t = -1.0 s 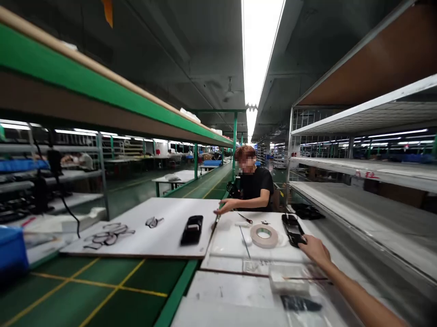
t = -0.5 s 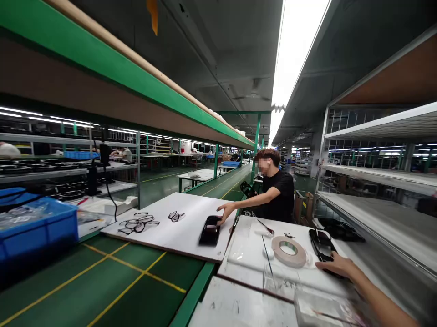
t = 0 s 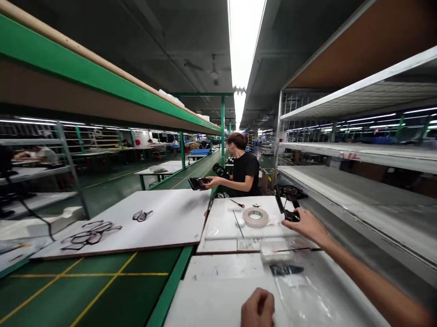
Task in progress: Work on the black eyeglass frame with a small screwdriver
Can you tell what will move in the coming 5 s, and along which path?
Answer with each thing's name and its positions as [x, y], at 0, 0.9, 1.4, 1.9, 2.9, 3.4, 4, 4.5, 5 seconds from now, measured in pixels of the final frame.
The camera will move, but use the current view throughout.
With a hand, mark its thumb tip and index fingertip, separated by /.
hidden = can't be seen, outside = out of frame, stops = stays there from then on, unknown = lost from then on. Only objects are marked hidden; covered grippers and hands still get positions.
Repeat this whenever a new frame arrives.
black model car shell with eyeglass-like frame: [287, 209] outside hidden outside outside outside outside outside outside
small red-handled screwdriver: hidden outside outside outside [343, 300] [338, 309] [334, 308] [325, 311] [329, 318]
right hand: [285, 222]/[294, 215] outside outside outside [325, 292]/[326, 301] [320, 299]/[323, 314] [332, 313]/[319, 304] [335, 318]/[318, 301] outside

